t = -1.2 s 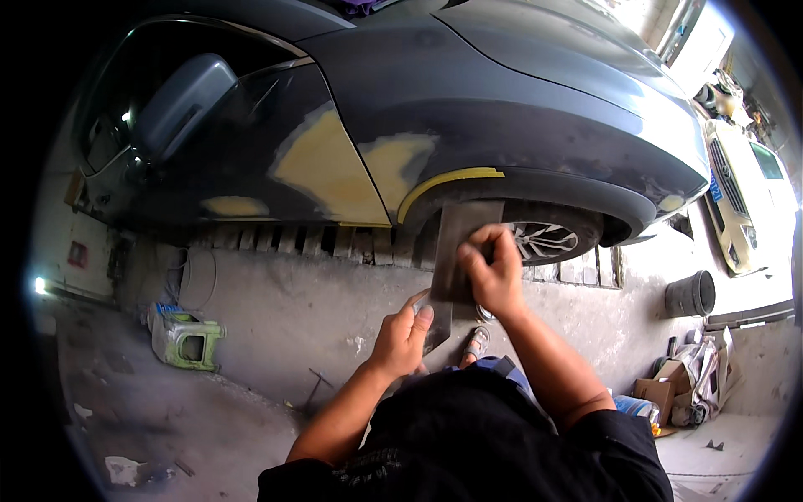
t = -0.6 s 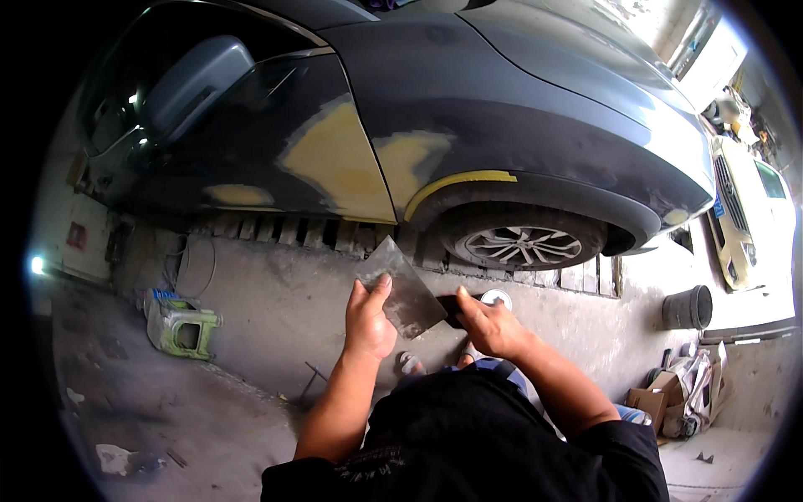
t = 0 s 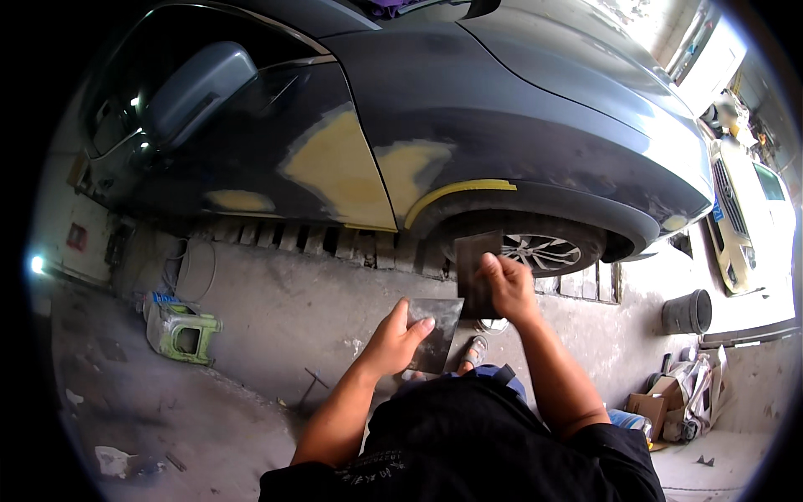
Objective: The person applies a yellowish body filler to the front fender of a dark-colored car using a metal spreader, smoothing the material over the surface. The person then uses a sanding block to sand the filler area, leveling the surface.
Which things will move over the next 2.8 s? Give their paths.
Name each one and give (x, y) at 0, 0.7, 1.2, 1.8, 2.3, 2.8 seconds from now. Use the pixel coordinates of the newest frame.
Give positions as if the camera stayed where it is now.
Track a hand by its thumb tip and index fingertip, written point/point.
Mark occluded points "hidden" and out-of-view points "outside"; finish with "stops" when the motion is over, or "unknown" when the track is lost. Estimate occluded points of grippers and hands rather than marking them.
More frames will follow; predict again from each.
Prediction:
shiny gray metal spreader: (430, 334) (391, 319) (442, 325) (477, 280) (488, 297) (503, 323)
dark rectangular spreader: (478, 275) (474, 312) (446, 283) (472, 246) (491, 251) hidden
left hand: (430, 320)/(426, 311) (378, 285)/(376, 304) (425, 295)/(431, 306) (473, 328)/(450, 272) (413, 287)/(450, 284) (441, 263)/(478, 273)
right hand: (479, 263)/(482, 277) (475, 309)/(479, 311) (452, 309)/(446, 308) (484, 269)/(474, 286) (499, 274)/(488, 271) (504, 316)/(498, 316)

